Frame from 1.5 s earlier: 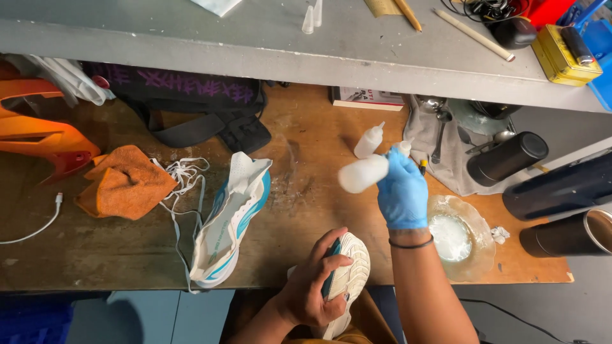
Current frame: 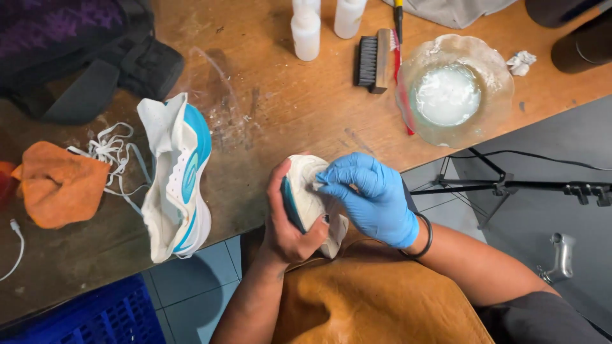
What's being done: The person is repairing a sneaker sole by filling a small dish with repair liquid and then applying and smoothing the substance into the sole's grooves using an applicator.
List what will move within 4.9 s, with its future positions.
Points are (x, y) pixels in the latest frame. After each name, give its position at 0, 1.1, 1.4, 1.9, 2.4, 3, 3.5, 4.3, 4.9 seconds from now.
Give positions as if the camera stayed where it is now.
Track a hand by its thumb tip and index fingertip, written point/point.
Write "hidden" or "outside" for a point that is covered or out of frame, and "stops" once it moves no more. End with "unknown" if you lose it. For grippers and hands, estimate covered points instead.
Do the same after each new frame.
white and teal sneaker: (314, 203) (302, 210) (304, 208) (329, 205) (351, 218) stops
wooden brush with black bristles: (374, 61) (374, 61) (374, 61) (374, 61) (375, 70) (371, 76) (344, 82) (477, 165) (450, 138)
small white cotton wad: (318, 183) (513, 83) (544, 57) (411, 175) (425, 165) (390, 147) (354, 135) hidden hidden
left hand: (324, 218)/(291, 161) (309, 219)/(277, 166) (312, 219)/(280, 165) (332, 198)/(329, 163) (361, 85)/(383, 33) (369, 99)/(385, 35) (347, 117)/(346, 49) (387, 112)/(395, 106) (426, 112)/(410, 118)
right hand: (321, 182)/(324, 183) (515, 85)/(521, 83) (547, 62)/(546, 57) (415, 176)/(411, 173) (431, 164)/(423, 153) (392, 145)/(389, 135) (355, 133)/(355, 126) (476, 174)/(490, 138) (465, 146)/(461, 127)

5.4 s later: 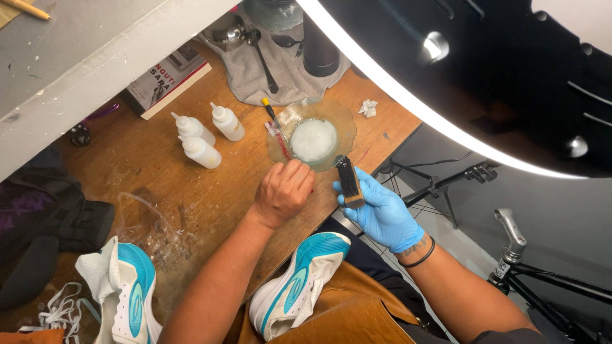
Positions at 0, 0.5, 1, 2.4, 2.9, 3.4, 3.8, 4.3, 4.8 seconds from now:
white and teal sneaker: (298, 284) (298, 284) (298, 284) (298, 284) (298, 284) (298, 284) (298, 286) (283, 297) (253, 293)
wooden brush with black bristles: (349, 182) (369, 166) (386, 154) (241, 169) stops
small white cotton wad: hidden hidden hidden hidden (331, 214) (338, 207) (378, 222) (343, 248) (254, 267)
left hand: (314, 174)/(309, 176) (314, 168)/(309, 174) (315, 173)/(311, 178) (236, 251)/(244, 266) unknown
right hand: (360, 183)/(347, 166) (366, 175)/(381, 152) (378, 167)/(396, 136) (274, 217)/(272, 214) (333, 216)/(332, 208) (340, 210)/(339, 206) (376, 222)/(369, 209) (344, 248)/(337, 240) (258, 264)/(259, 261)

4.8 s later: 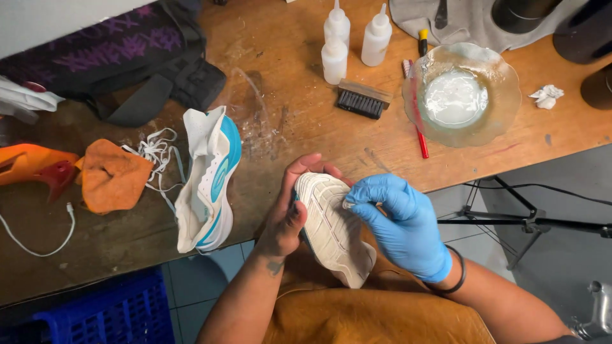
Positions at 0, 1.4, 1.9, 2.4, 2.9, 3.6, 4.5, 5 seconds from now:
white and teal sneaker: (332, 227) (348, 228) (350, 223) (350, 227) (350, 221) (349, 226) (349, 223) (347, 220)
small white cotton wad: (347, 204) hidden (355, 171) hidden hidden hidden (362, 185) (354, 180)
left hand: (302, 208)/(322, 159) (317, 183)/(343, 155) (318, 180)/(338, 152) (322, 183)/(345, 155) (319, 187)/(343, 156) (319, 192)/(342, 153) (322, 193)/(340, 164) (318, 183)/(342, 162)
right hand: (352, 205)/(355, 202) (351, 197)/(336, 194) (358, 164)/(358, 165) (365, 182)/(340, 184) (373, 168)/(354, 173) (365, 180)/(347, 182) (363, 179)/(363, 185) (364, 174)/(357, 177)

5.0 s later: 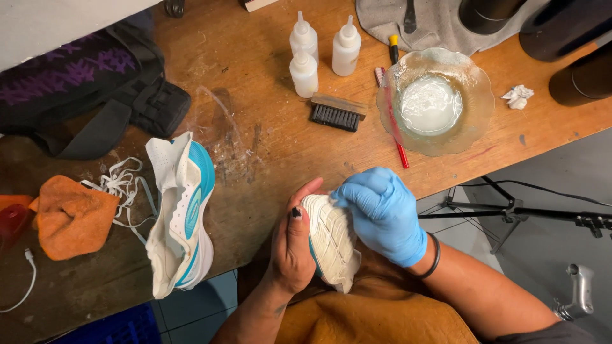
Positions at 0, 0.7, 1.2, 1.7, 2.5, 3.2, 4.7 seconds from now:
white and teal sneaker: (331, 241) (334, 246) (317, 238) (316, 256) (327, 265) (321, 260) (328, 260)
small white cotton wad: (334, 200) (331, 211) (365, 194) (333, 217) (322, 226) (317, 222) hidden
left hand: (296, 212)/(320, 183) (298, 214)/(323, 184) (268, 204)/(302, 173) (279, 195)/(315, 171) (292, 213)/(332, 190) (282, 209)/(321, 184) (290, 193)/(328, 176)
right hand: (344, 192)/(336, 197) (348, 198)/(335, 207) (368, 190)/(375, 197) (330, 217)/(338, 211) (338, 210)/(327, 216) (341, 204)/(326, 211) (316, 210)/(307, 218)

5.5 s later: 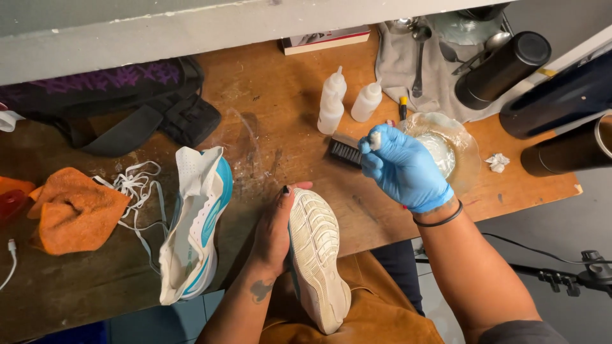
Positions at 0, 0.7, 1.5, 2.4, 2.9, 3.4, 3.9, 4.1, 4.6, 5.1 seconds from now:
white and teal sneaker: (317, 258) (311, 257) (309, 265) (307, 300) (305, 291) (324, 285) (340, 285) (342, 287) (339, 290) (337, 286)
translucent squeeze bottle: (330, 113) (330, 113) (330, 117) (322, 170) (301, 145) stops
small white cotton wad: (375, 140) hidden hidden (356, 119) (349, 183) (341, 254) (343, 254) hidden hidden hidden
left hand: (286, 187)/(309, 183) (282, 187)/(305, 184) (283, 196)/(309, 188) (276, 264)/(313, 232) (269, 247)/(301, 223) (294, 241)/(323, 222) (314, 239)/(340, 222) (317, 238)/(342, 222) (314, 239)/(339, 221) (312, 238)/(336, 217)
right hand: (371, 134)/(371, 142) (359, 100)/(359, 104) (342, 94)/(334, 95) (356, 119)/(357, 127) (325, 142)/(317, 134) (346, 257)/(344, 248) (359, 251)/(347, 249) (355, 256)/(343, 251) (357, 254)/(339, 251) (353, 250)/(339, 246)

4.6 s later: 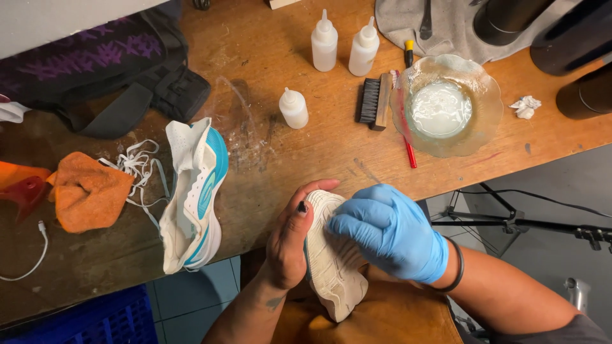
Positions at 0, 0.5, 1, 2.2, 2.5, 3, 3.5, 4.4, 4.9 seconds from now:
white and teal sneaker: (335, 255) (333, 251) (330, 247) (338, 251) (337, 250) (335, 250) (325, 248) stops
left hand: (304, 204)/(335, 184) (302, 203)/(332, 181) (297, 207)/(329, 182) (309, 206)/(340, 184) (307, 206)/(336, 182) (306, 205)/(336, 183) (290, 207)/(322, 183) (298, 203)/(329, 182) (297, 203)/(328, 183)
right hand: (356, 218)/(336, 216) (352, 214)/(335, 211) (356, 218)/(360, 210) (359, 206)/(345, 211) (360, 206)/(344, 210) (354, 223)/(331, 225) (362, 204)/(351, 210) (361, 216)/(343, 221) (348, 223)/(333, 225)

